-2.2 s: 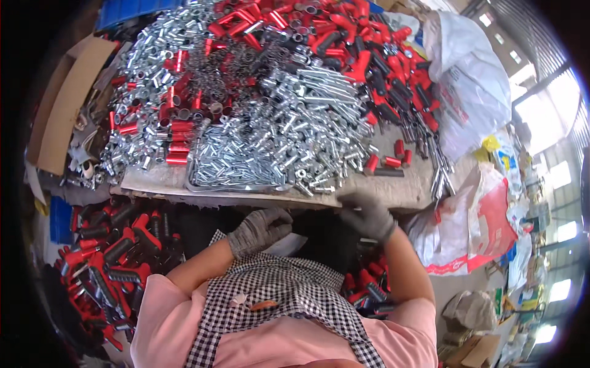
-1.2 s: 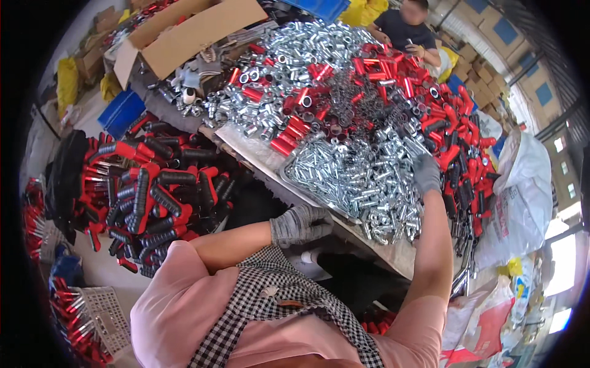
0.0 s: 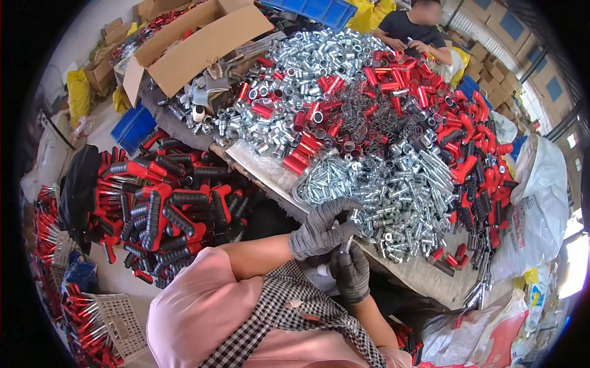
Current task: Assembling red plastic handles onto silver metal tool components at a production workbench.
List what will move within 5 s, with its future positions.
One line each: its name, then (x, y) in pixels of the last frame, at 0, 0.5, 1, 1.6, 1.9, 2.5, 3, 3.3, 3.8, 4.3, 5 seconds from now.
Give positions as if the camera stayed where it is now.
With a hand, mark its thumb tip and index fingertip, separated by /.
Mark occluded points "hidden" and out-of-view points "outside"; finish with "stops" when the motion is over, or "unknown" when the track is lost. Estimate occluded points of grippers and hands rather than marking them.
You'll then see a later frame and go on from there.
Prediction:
short dark metal sleeve: hidden (353, 222) (370, 225) (358, 229) (353, 231) (388, 246) (363, 275) (365, 267) (399, 282) (390, 277) (378, 275)
narrow silver inner tube: hidden hidden hidden hidden hidden hidden (355, 259) (367, 250) (397, 256) (386, 254) (360, 257)
left hand: (353, 229)/(359, 205) (356, 237)/(365, 215) (352, 139)/(354, 123) (392, 74)/(389, 69) (399, 98)/(400, 95) (416, 67)/(408, 54) (360, 281)/(368, 265) (364, 253)/(366, 238) (377, 194)/(367, 168) (388, 190)/(384, 184) (348, 257)/(359, 250)
right hand: (344, 252)/(338, 254) (344, 250)/(336, 242) (362, 241)/(361, 228) (357, 238)/(353, 230) (352, 244)/(347, 234) (384, 259)/(383, 249) (356, 289)/(368, 244) (360, 275)/(365, 252) (403, 290)/(395, 271) (385, 282)/(387, 265) (368, 279)/(377, 268)

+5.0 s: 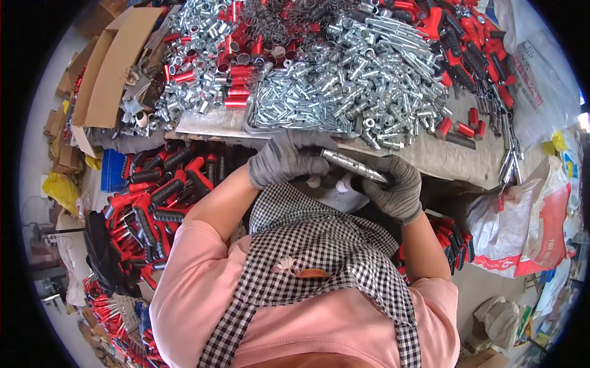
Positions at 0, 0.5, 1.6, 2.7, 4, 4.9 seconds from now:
short dark metal sleeve: (374, 175) (365, 185) (432, 156) (433, 155) (373, 189) hidden
narrow silver inner tube: (344, 162) (340, 174) (418, 137) (420, 141) (351, 174) hidden
slotted silver outer tube: hidden hidden hidden hidden (293, 148) (325, 195)
left hand: (324, 168)/(333, 154) (336, 182)/(347, 163) (468, 108)/(474, 106) (434, 77)/(442, 66) (276, 124)/(278, 112) (307, 180)/(306, 174)
right hand: (365, 184)/(370, 167) (351, 197)/(355, 172) (424, 157)/(428, 148) (426, 159)/(431, 150) (368, 198)/(372, 182) (331, 218)/(346, 179)

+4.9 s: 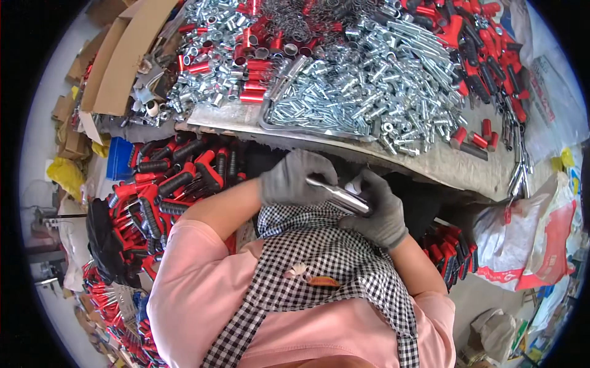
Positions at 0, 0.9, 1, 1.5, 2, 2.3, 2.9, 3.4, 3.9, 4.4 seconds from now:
slotted silver outer tube: (339, 196) (355, 177) (353, 179) (356, 199) (355, 201) (351, 206) (353, 207) (333, 190) (343, 166) (334, 170)
small silver pin: hidden hidden (329, 135) (348, 175) hidden hidden hidden hidden hidden hidden
red metal sleeve: hidden hidden hidden hidden hidden hidden (193, 68) (193, 68) (196, 67) (210, 59)
left hand: (321, 180)/(320, 174) (305, 99)/(309, 89) (327, 131)/(330, 128) (346, 162)/(344, 167) (345, 194)/(341, 189) (340, 211)/(335, 202) (341, 218)/(336, 199) (325, 201)/(325, 177) (213, 66)/(194, 53) (216, 63)/(214, 53)
right hand: (344, 219)/(361, 180) (358, 199)/(367, 183) (358, 201)/(365, 185) (352, 222)/(368, 186) (349, 215)/(360, 190) (348, 216)/(358, 193) (361, 215)/(365, 197) (352, 207)/(346, 179) (357, 196)/(358, 173) (349, 201)/(347, 180)

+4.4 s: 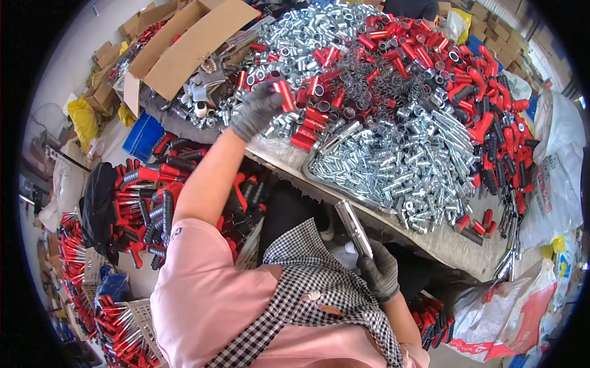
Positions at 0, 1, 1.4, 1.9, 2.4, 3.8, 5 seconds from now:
slotted silver outer tube: (355, 230) (376, 235) (360, 235) (353, 242) (359, 235) (347, 253) (342, 224)
red metal sleeve: (285, 96) (351, 202) (362, 198) (359, 215) (355, 204) (369, 236) (376, 221)
left hand: (282, 98)/(281, 86) (341, 210)/(357, 180) (356, 187)/(364, 174) (354, 213)/(366, 191) (358, 227)/(360, 182) (368, 260)/(359, 257) (367, 238)/(373, 221)
right hand: (362, 259)/(363, 240) (386, 265)/(372, 249) (369, 262)/(360, 250) (353, 259)/(346, 242) (356, 250)/(354, 236) (460, 205)/(468, 198) (465, 182)/(477, 164)

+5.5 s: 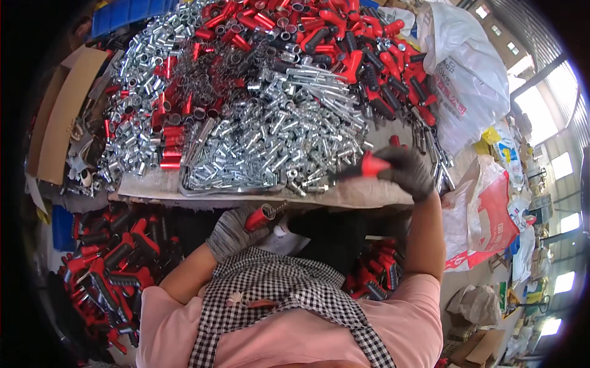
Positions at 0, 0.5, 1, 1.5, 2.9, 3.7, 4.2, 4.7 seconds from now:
slotted silver outer tube: (238, 231) (235, 239) (242, 250) (226, 225) (239, 218) (225, 174) (190, 180) (244, 231)
red metal sleeve: (259, 218) (263, 227) (277, 251) (272, 234) (281, 231) (266, 213) (236, 234) hidden
dark coil spring: (278, 209) (287, 222) hidden hidden hidden hidden hidden hidden
red and black plastic handle: (364, 168) (296, 263) (312, 255) (305, 248) (313, 248) (292, 243) (263, 260) (240, 266)
left hand: (269, 228)/(266, 203) (259, 237)/(249, 224) (261, 264)/(261, 244) (253, 230)/(248, 225) (260, 233)/(258, 220) (205, 187)/(214, 166) (193, 179)/(197, 197) (262, 252)/(252, 230)
right hand: (378, 179)/(376, 161) (306, 276)/(294, 254) (309, 262)/(301, 242) (295, 244)/(289, 234) (303, 253)/(295, 239) (283, 243)/(282, 221) (254, 275)/(247, 228) (310, 202)/(311, 186)

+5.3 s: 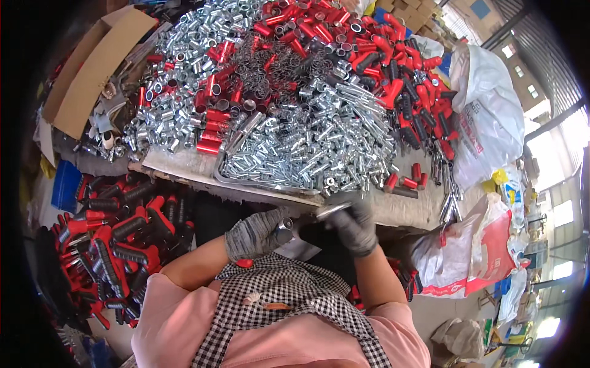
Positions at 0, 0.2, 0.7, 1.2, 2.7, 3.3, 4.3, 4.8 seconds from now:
slotted silver outer tube: (283, 227) (274, 231) (271, 216) (276, 215) (271, 209) (273, 215) (277, 229) (276, 240)
red and black plastic handle: (244, 261) (244, 260) (236, 251) (236, 249) (237, 251) (237, 258) (241, 265) (232, 243)
stepped silver nozzle: (330, 212) (292, 223) (288, 208) (287, 209) (281, 203) (283, 208) (299, 219) hidden
short silver cap: hidden hidden hidden hidden hidden hidden (329, 215) (298, 235)
left hand: (290, 237)/(298, 213) (291, 241)/(299, 213) (284, 221)/(296, 198) (280, 227)/(292, 210) (274, 221)/(281, 209) (275, 225)/(285, 210) (297, 234)/(294, 220) (297, 251)/(298, 231)
right hand: (332, 217)/(329, 203) (295, 227)/(288, 215) (336, 142)/(337, 124) (360, 109)/(361, 103) (346, 115)/(351, 101) (383, 120)/(376, 113) (330, 222)/(336, 207) (301, 241)/(295, 221)

